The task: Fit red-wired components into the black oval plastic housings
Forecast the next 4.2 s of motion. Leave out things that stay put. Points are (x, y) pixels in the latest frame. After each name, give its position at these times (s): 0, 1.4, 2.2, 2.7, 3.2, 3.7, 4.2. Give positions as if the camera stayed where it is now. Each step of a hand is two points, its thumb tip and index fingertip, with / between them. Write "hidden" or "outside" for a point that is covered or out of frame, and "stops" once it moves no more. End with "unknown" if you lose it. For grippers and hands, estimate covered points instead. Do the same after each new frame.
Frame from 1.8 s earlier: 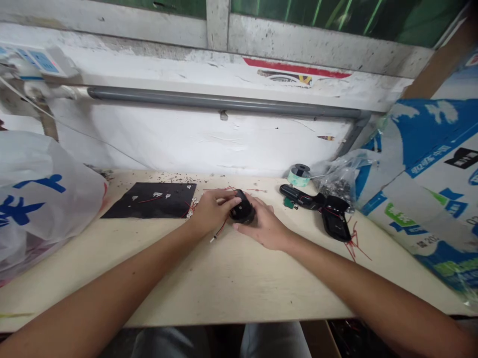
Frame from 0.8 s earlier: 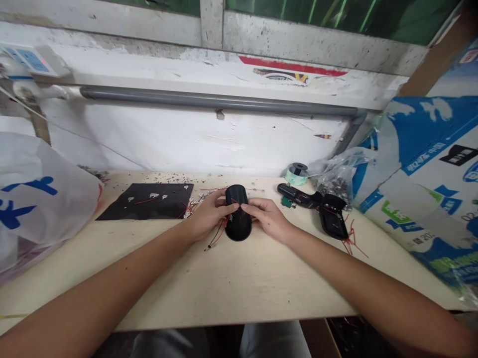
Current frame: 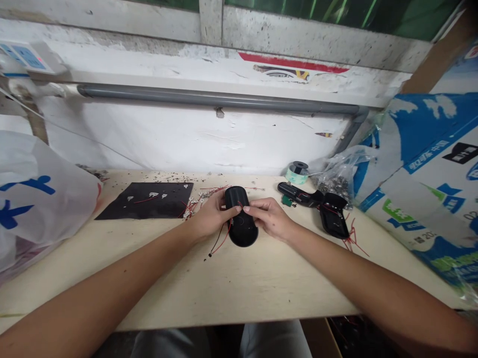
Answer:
left hand: (246, 206)/(241, 196) (246, 211)/(242, 204) (240, 209)/(242, 202) (242, 211)/(241, 204) (242, 212)/(241, 204) (246, 214)/(243, 208) (246, 214)/(242, 208)

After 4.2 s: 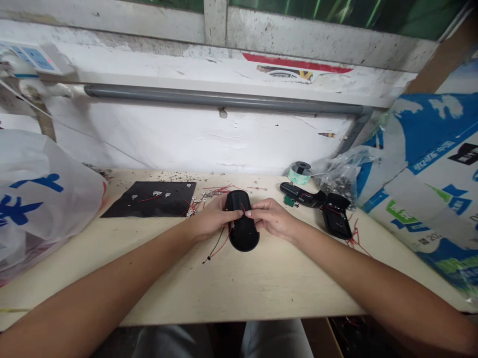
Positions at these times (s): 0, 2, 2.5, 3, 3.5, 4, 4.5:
black oval plastic housing with red wire: (337, 218) (337, 218) (337, 218) (337, 218) (345, 195) (240, 198) (237, 206)
left hand: (248, 214)/(245, 207) (210, 191)/(214, 186) (210, 198)/(213, 190) (210, 200)/(214, 192) (213, 197)/(218, 189) (234, 196)/(229, 175) (231, 196)/(228, 191)

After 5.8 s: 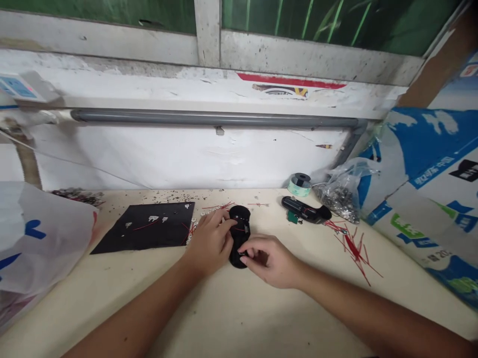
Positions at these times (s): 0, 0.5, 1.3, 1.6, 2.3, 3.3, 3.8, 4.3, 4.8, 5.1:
black oval plastic housing with red wire: (239, 236) (238, 235) (237, 237) (239, 238) (245, 226) (246, 219) (247, 219) (246, 221) (248, 221) (253, 226)
left hand: (226, 232)/(237, 222) (231, 232)/(234, 229) (229, 224)/(230, 218) (232, 219)/(234, 217) (225, 224)/(236, 213) (251, 230)/(250, 230) (252, 228)/(249, 229) (247, 221)/(248, 224) (250, 228)/(253, 228) (252, 233)/(255, 230)
right hand: (243, 258)/(239, 256) (243, 254)/(237, 254) (243, 257)/(237, 258) (244, 256)/(238, 256) (248, 237)/(244, 236) (253, 223)/(252, 221) (254, 226)/(252, 223) (251, 234)/(247, 220) (254, 229)/(246, 224) (257, 229)/(251, 234)

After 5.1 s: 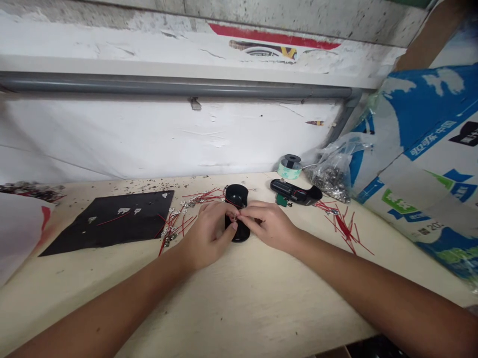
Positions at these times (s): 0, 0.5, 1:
right hand: (242, 216)/(237, 222) (243, 213)/(236, 211) (241, 213)/(234, 212)

